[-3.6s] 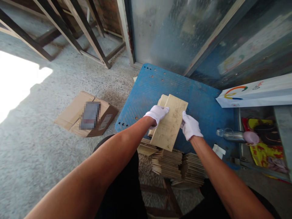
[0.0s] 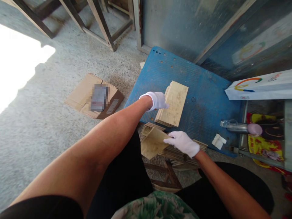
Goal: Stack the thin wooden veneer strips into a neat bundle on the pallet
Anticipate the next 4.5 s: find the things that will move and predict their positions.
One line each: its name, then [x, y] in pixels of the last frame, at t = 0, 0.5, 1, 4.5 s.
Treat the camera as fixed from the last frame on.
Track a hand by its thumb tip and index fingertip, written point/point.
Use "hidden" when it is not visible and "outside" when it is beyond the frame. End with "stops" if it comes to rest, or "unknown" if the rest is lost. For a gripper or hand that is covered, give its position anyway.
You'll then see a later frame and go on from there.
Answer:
thin wooden veneer strip: [154, 142] [181, 112] [178, 104] [175, 103]
left hand: [168, 108]/[163, 110] [182, 102]/[179, 108] unknown
right hand: [164, 140]/[168, 144] [203, 103]/[207, 108] [189, 99]/[188, 99] [158, 142]/[160, 139]

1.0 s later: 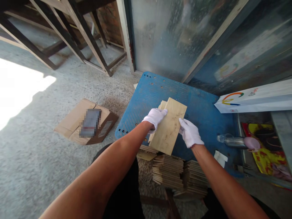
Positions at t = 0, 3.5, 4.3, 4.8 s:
thin wooden veneer strip: hidden [147, 161] [147, 169] [172, 139]
right hand: [179, 119]/[179, 119] [153, 168]/[156, 164] [157, 167]/[159, 169] [195, 131]/[196, 129]

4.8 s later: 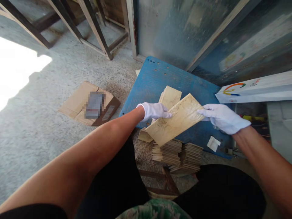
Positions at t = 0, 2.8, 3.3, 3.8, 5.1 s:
thin wooden veneer strip: [176, 120] [169, 107] stops
thin wooden veneer strip: hidden hidden hidden [146, 136] [150, 148]
left hand: [173, 118]/[169, 120] [166, 107]/[162, 105] unknown
right hand: [197, 112]/[198, 111] [176, 104]/[175, 104] [155, 141]/[157, 132] [155, 139]/[154, 130] [158, 142]/[159, 144]

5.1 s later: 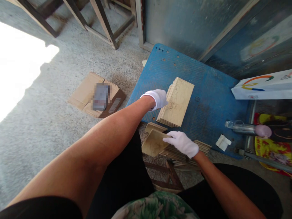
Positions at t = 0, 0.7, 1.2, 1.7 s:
thin wooden veneer strip: [155, 143] [184, 108] [181, 102] [178, 101]
left hand: [167, 104]/[163, 106] [186, 95]/[180, 103] unknown
right hand: [164, 139]/[165, 140] [209, 87]/[207, 93] [197, 83]/[197, 89] [191, 81]/[192, 88]

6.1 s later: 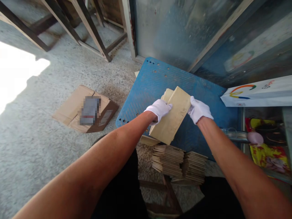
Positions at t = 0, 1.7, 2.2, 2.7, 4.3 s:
thin wooden veneer strip: [149, 141] [149, 141] [149, 141] [147, 143] [175, 113]
right hand: [190, 95]/[191, 98] [181, 104]/[176, 108] [174, 142]/[171, 134] [153, 145]/[156, 142] [189, 97]/[187, 99]

